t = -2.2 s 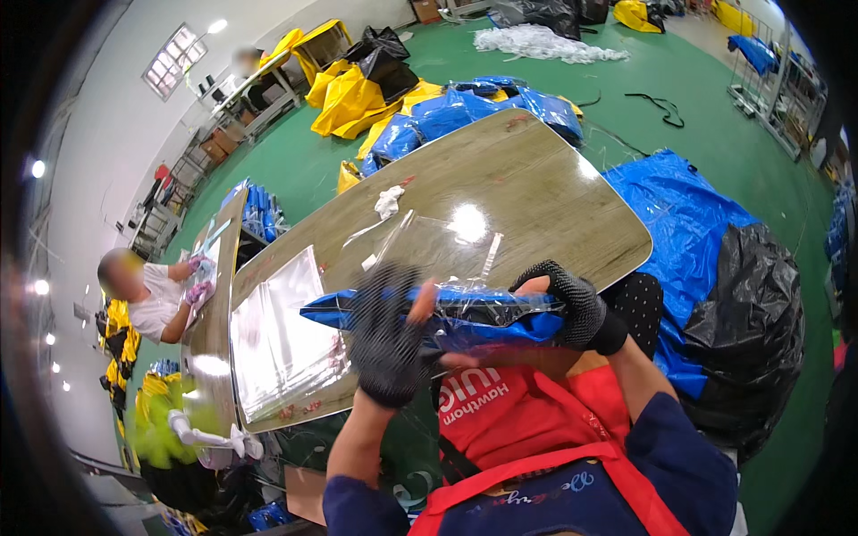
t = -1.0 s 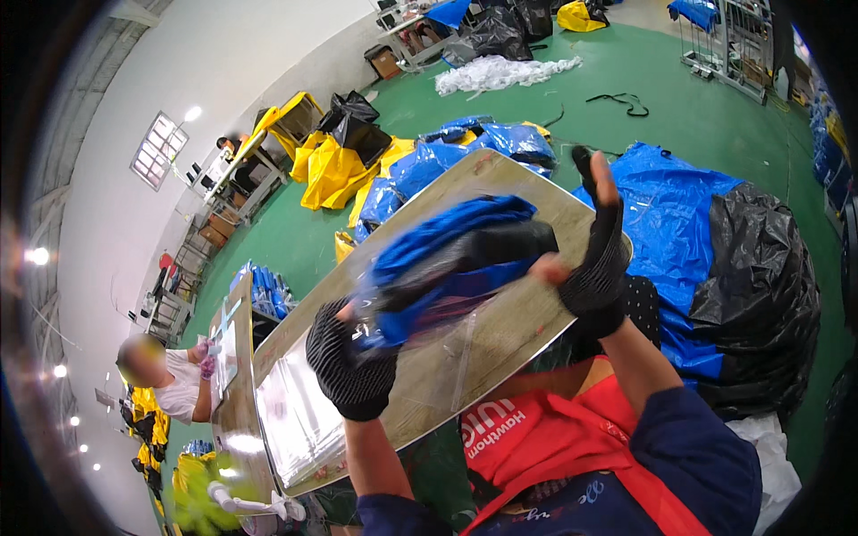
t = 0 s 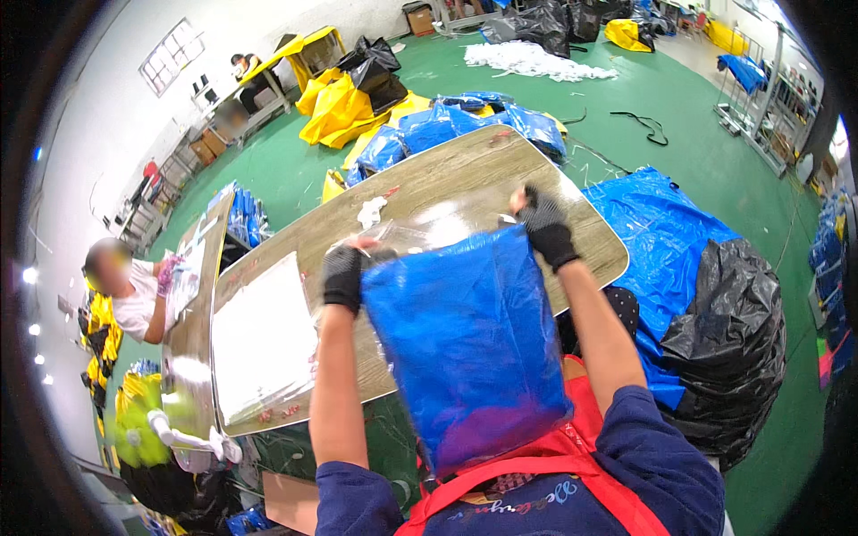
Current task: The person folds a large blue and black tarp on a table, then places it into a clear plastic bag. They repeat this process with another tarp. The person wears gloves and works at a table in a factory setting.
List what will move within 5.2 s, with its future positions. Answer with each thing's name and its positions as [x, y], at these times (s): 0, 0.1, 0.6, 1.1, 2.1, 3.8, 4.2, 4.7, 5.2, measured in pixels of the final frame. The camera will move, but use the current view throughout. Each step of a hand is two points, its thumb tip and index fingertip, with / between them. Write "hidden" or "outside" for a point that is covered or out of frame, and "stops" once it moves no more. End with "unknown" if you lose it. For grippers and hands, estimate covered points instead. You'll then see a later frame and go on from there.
folded blue and black tarp in clear bag: [466, 346] [471, 350] [474, 352] [467, 348] [448, 343] [471, 351] [482, 352] [433, 114] hidden
large blue and black tarp with straps: [677, 281] [677, 281] [677, 281] [677, 281] [677, 281] [677, 281] [677, 281] [666, 288] [616, 155]
left hand: [358, 242]/[374, 245] [370, 260]/[394, 268] [444, 304]/[429, 281] [385, 276]/[392, 273] [338, 293]/[357, 291] [483, 312]/[444, 296] [438, 325]/[417, 290] [372, 218]/[369, 213] [418, 257]/[449, 261]
right hand: [509, 198]/[514, 200] [501, 233]/[506, 236] [453, 285]/[464, 280] [395, 271]/[398, 265] [504, 186]/[512, 187] [534, 255]/[524, 235] [512, 308]/[515, 252] [586, 287]/[593, 285] [615, 167]/[609, 152]

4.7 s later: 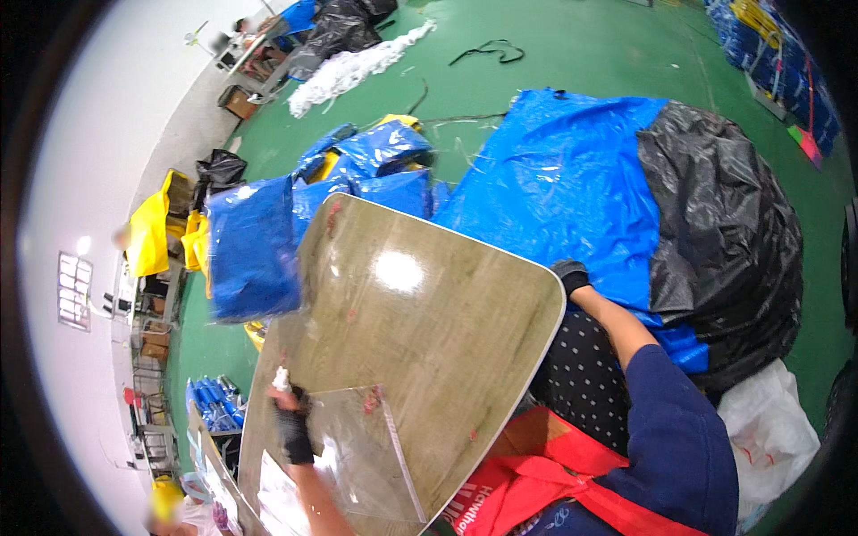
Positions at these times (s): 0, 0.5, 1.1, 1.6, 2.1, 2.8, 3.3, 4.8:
large blue and black tarp with straps: [623, 214] [382, 280] [329, 517] [326, 527] [394, 450] [339, 430] [370, 477] [413, 500]
left hand: [282, 403]/[279, 391] [337, 435]/[371, 403] [379, 479]/[359, 465] outside [342, 534]/[325, 531] [420, 435]/[385, 408] [365, 416]/[341, 401] [353, 487]/[319, 471]
right hand: [538, 276]/[544, 266] [437, 265]/[417, 227] outside/[392, 532] [439, 370]/[420, 332] [437, 398]/[440, 359] [302, 250]/[288, 201] [515, 412]/[484, 379] [476, 381]/[454, 324]

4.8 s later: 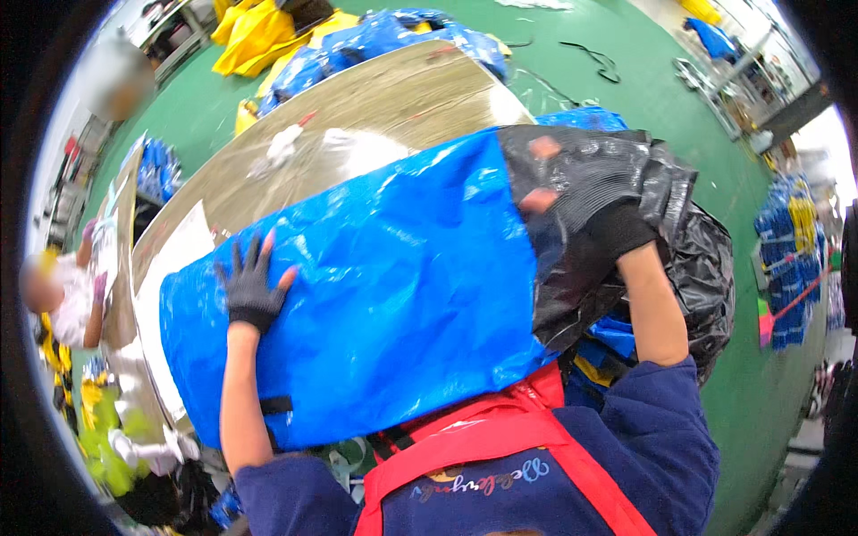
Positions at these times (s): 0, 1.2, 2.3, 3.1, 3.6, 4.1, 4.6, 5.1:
large blue and black tarp with straps: [436, 275] [449, 272] [368, 297] [379, 268] [438, 241] [437, 255] [408, 249] [385, 262]
left hand: [289, 274]/[267, 237] [439, 235]/[435, 203] [227, 434]/[210, 417] [221, 313]/[191, 299] [410, 274]/[394, 228] [363, 280]/[341, 236] [484, 238]/[475, 196] [500, 236]/[490, 196]
right hand: [538, 211]/[550, 163] [550, 307]/[538, 289] [530, 186]/[538, 178] [468, 205]/[491, 188] [603, 234]/[626, 172] [584, 225]/[576, 202] [579, 199]/[592, 192] [580, 207]/[559, 203]

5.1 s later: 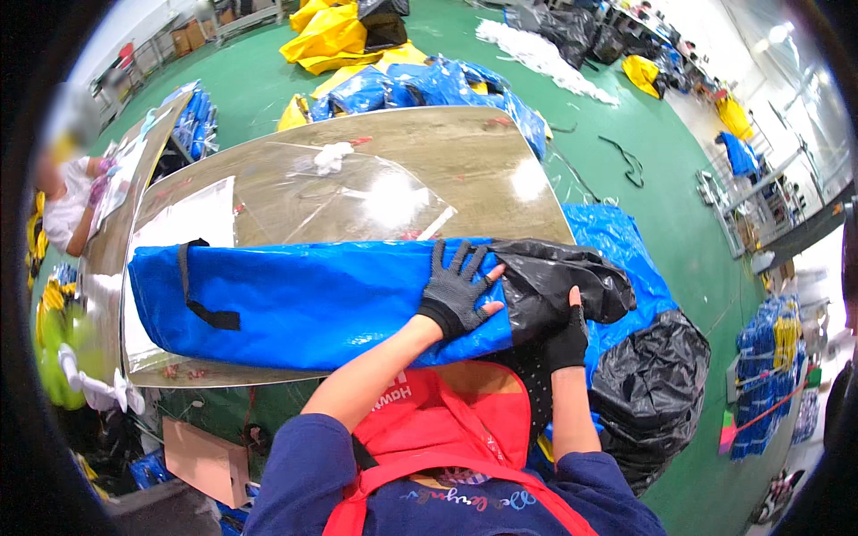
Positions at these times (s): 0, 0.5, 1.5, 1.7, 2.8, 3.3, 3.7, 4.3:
large blue and black tarp with straps: [389, 301] [341, 306] [324, 311] [326, 313] [318, 303] [417, 270] [416, 281] [434, 304]
left hand: [502, 305]/[501, 266] [439, 350]/[450, 308] [372, 315]/[358, 263] [364, 289]/[343, 252] [183, 341]/[190, 299] [488, 280]/[496, 272] [466, 301]/[489, 287] [478, 270]/[480, 232]
right hand: [577, 293]/[559, 286] [486, 314]/[478, 286] [405, 321]/[421, 266] [407, 307]/[420, 271] [296, 311]/[301, 271] [341, 331]/[353, 296] [451, 352]/[460, 317] [477, 349]/[491, 306]

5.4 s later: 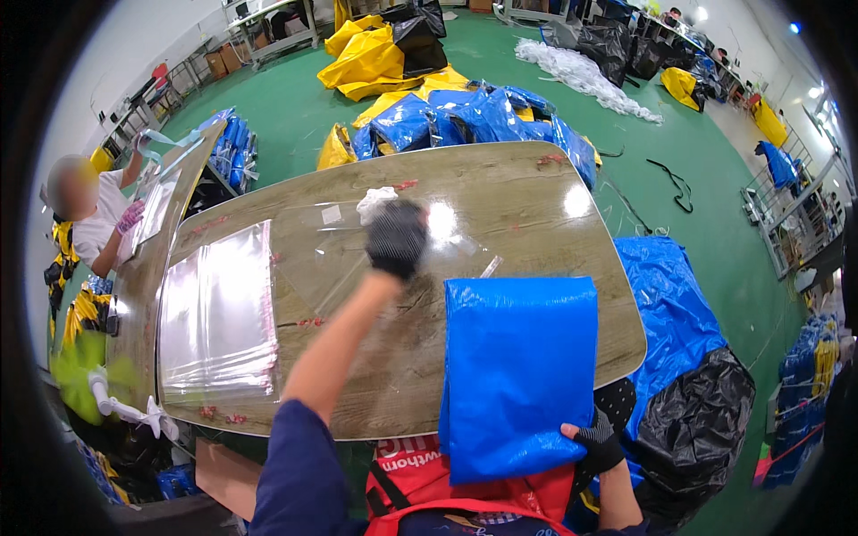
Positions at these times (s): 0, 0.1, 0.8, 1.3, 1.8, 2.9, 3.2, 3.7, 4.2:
large blue and black tarp with straps: [519, 373] [520, 373] [546, 379] [508, 409] [423, 441] [417, 451] [430, 455] [390, 455] [404, 442]
clear plastic bag: [402, 261] [396, 248] [391, 320] [387, 330] [371, 304] [343, 309] [398, 303] [348, 341] [383, 317]
left hand: [426, 217]/[418, 221] [381, 185]/[366, 180] [422, 367]/[425, 333] [396, 327]/[403, 315] [400, 392]/[393, 350] [385, 408]/[371, 370] [399, 409]/[389, 372] [313, 416]/[291, 388] [324, 390]/[339, 380]
right hand: [564, 428]/[566, 400] [564, 428]/[567, 399] [601, 428]/[600, 402] [575, 445]/[572, 417] [469, 305]/[486, 324] [434, 319]/[435, 321] [497, 343]/[495, 350] [434, 353]/[442, 354] [492, 341]/[484, 338]

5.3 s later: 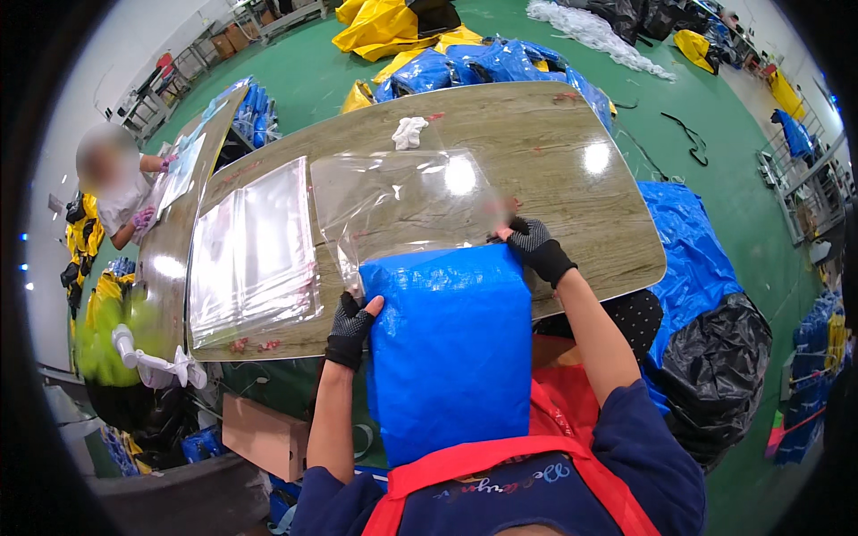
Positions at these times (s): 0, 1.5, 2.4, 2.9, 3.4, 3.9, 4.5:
large blue and black tarp with straps: [450, 348] [459, 350] [476, 349] [467, 348] [489, 346] [483, 348] [492, 346]
clear plastic bag: [409, 212] [439, 203] [451, 207] [450, 238] [483, 257] [480, 292] [487, 315]
left hand: [378, 299]/[374, 287] [407, 311]/[401, 300] [468, 327]/[446, 283] [410, 312]/[407, 297] [423, 338]/[421, 322] [444, 407]/[438, 367] [445, 329]/[437, 313]
right hand: [502, 226]/[494, 230] [524, 277]/[529, 281] [478, 313]/[486, 276] [516, 367]/[513, 336] [535, 321]/[533, 299] [533, 395]/[531, 362] [552, 316]/[546, 301]

